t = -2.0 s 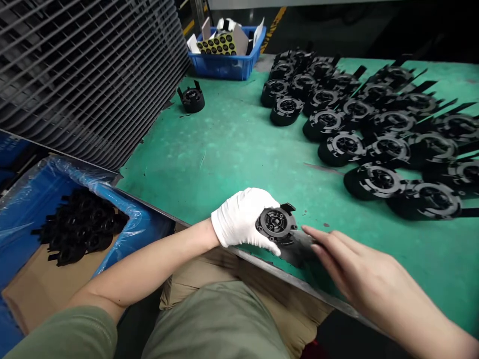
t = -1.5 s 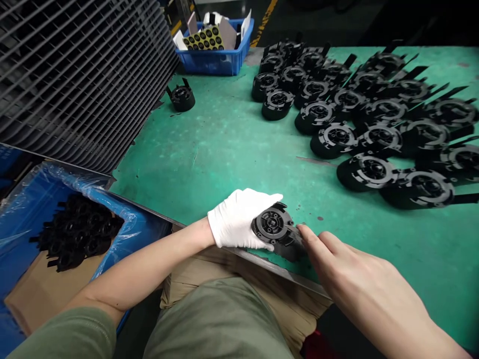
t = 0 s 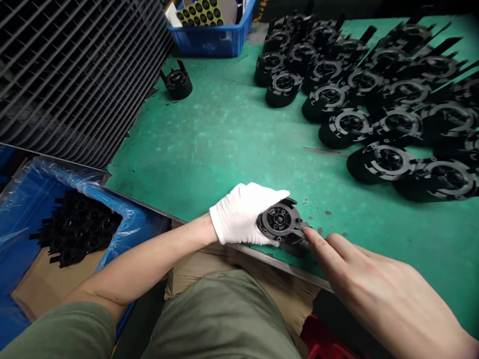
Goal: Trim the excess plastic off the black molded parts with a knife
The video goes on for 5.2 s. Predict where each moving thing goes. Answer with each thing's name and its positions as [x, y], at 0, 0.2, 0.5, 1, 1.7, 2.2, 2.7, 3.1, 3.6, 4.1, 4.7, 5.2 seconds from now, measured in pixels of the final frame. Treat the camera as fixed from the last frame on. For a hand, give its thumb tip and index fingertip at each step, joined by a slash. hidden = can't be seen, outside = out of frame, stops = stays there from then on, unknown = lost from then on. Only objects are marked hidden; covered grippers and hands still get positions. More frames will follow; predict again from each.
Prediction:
black round molded plastic part: [280, 221] [282, 221] [281, 221] [280, 217] [294, 229] [295, 230] [295, 230] [295, 231] [295, 231] [301, 227] stops
silver utility knife: hidden [301, 233] [300, 232] [311, 243] [330, 262] [318, 248] [308, 235] [308, 235] [311, 235] [377, 237] [337, 235] [330, 238]
left hand: [285, 246]/[289, 194] [284, 244]/[290, 193] [284, 243]/[289, 192] [291, 244]/[287, 194] [320, 263]/[287, 224] [318, 250]/[299, 224] [318, 249]/[297, 231] [316, 246]/[295, 233] [315, 244]/[297, 229] [288, 241]/[322, 208] [295, 254]/[331, 201] [301, 258]/[328, 203]

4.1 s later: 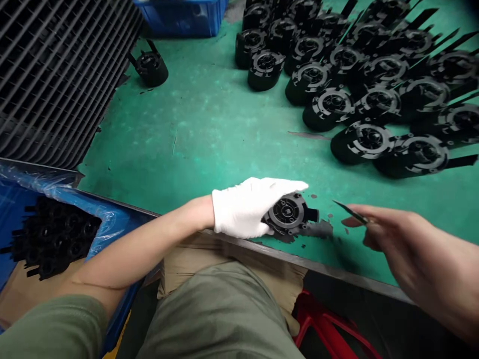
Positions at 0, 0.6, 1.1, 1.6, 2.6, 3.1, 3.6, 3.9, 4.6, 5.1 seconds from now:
silver utility knife: [358, 216] [322, 218] [316, 221] [318, 229] [325, 249] [323, 241] [319, 237] [316, 234] stops
left hand: [276, 228]/[306, 193] [283, 240]/[314, 185] [289, 243]/[312, 187] [288, 244]/[312, 186] [302, 248]/[293, 202] [302, 257]/[295, 208] [312, 258]/[295, 216] [310, 257]/[296, 215] [300, 254]/[291, 207] [298, 253]/[289, 210]
right hand: [362, 229]/[340, 209] [337, 223]/[313, 211] [343, 233]/[308, 214] unknown

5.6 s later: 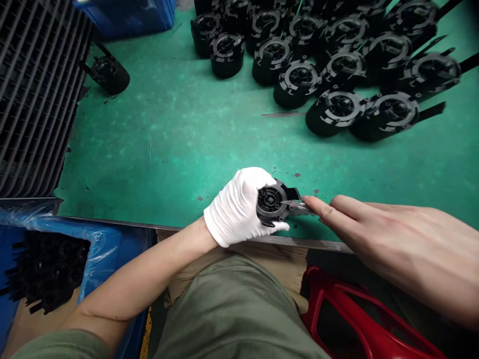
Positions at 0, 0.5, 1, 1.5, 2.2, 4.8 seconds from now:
black round molded plastic part: [273, 203] [277, 204] [276, 203] [277, 202] [277, 204] [263, 197]
silver utility knife: [302, 207] [329, 192] [306, 196] [305, 195] [311, 192] [292, 200]
left hand: [292, 232]/[277, 188] [292, 240]/[287, 171] [289, 240]/[290, 171] [290, 242]/[292, 173] [291, 240]/[289, 169] [271, 229]/[276, 168]
right hand: [359, 230]/[303, 199] [361, 206]/[327, 179] [353, 198]/[306, 182] [353, 187]/[297, 182] [355, 192]/[309, 177] [349, 221]/[298, 196]

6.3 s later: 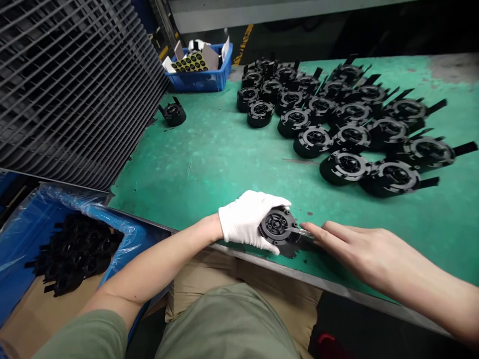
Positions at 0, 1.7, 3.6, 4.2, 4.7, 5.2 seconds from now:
silver utility knife: [305, 233] [327, 235] [306, 238] [333, 241] [299, 229] [299, 229]
left hand: [284, 263]/[288, 209] [283, 252]/[288, 205] [283, 254]/[304, 209] [291, 260]/[276, 207] [288, 253]/[281, 213] [293, 253]/[283, 214]
right hand: [339, 236]/[306, 225] [336, 248]/[312, 227] [337, 233]/[305, 231] [330, 252]/[315, 224] [341, 255]/[300, 222] [347, 256]/[297, 223]

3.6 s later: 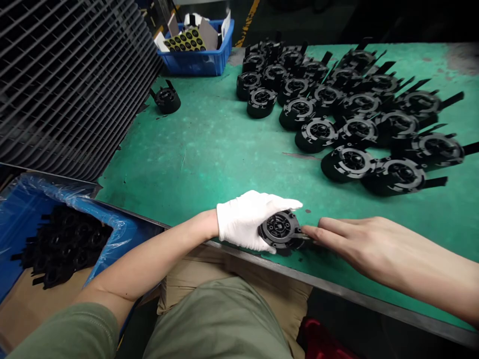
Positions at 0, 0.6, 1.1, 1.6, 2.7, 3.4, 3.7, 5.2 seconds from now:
black round molded plastic part: [279, 228] [273, 217] [273, 219] [273, 219] [272, 223] [274, 224] [274, 224] [278, 223]
silver utility knife: [302, 235] [328, 242] [296, 228] [294, 228] [296, 238] [294, 233] [296, 233] [298, 230]
left hand: [277, 251]/[302, 206] [286, 258]/[273, 203] [283, 251]/[278, 209] [288, 251]/[279, 211] [282, 257]/[285, 201] [282, 253]/[286, 204] [283, 255]/[287, 203] [276, 246]/[287, 197]
right hand: [334, 232]/[301, 229] [326, 251]/[313, 222] [337, 254]/[297, 221] [343, 256]/[294, 221] [320, 249]/[297, 229] [325, 248]/[299, 233] [331, 249]/[301, 223] [310, 214]/[313, 223]

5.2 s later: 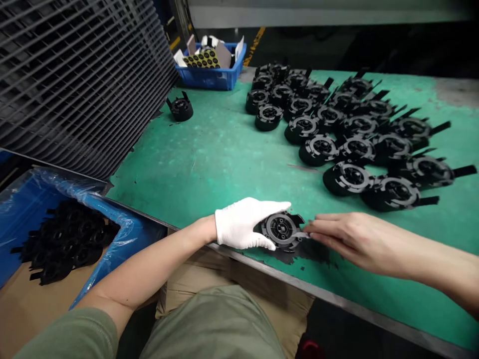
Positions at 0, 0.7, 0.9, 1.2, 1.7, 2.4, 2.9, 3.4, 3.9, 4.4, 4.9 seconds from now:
black round molded plastic part: [281, 230] [279, 226] [294, 221] [320, 213] [382, 194] [311, 217] [264, 235] [263, 232] [263, 230] [274, 229] [274, 231]
silver utility knife: [305, 235] [351, 237] [351, 237] [351, 237] [351, 237] [351, 237] [350, 226] [341, 235] [343, 230] [329, 237] [300, 241]
left hand: [279, 253]/[290, 207] [265, 228]/[262, 212] [247, 204]/[246, 185] [242, 205]/[245, 194] [240, 204]/[243, 192] [276, 248]/[273, 206] [275, 268]/[270, 207] [271, 265]/[262, 196] [271, 266]/[265, 195] [270, 253]/[278, 195] [282, 265]/[276, 203]
right hand: [313, 224]/[316, 233] [301, 227]/[289, 224] unknown

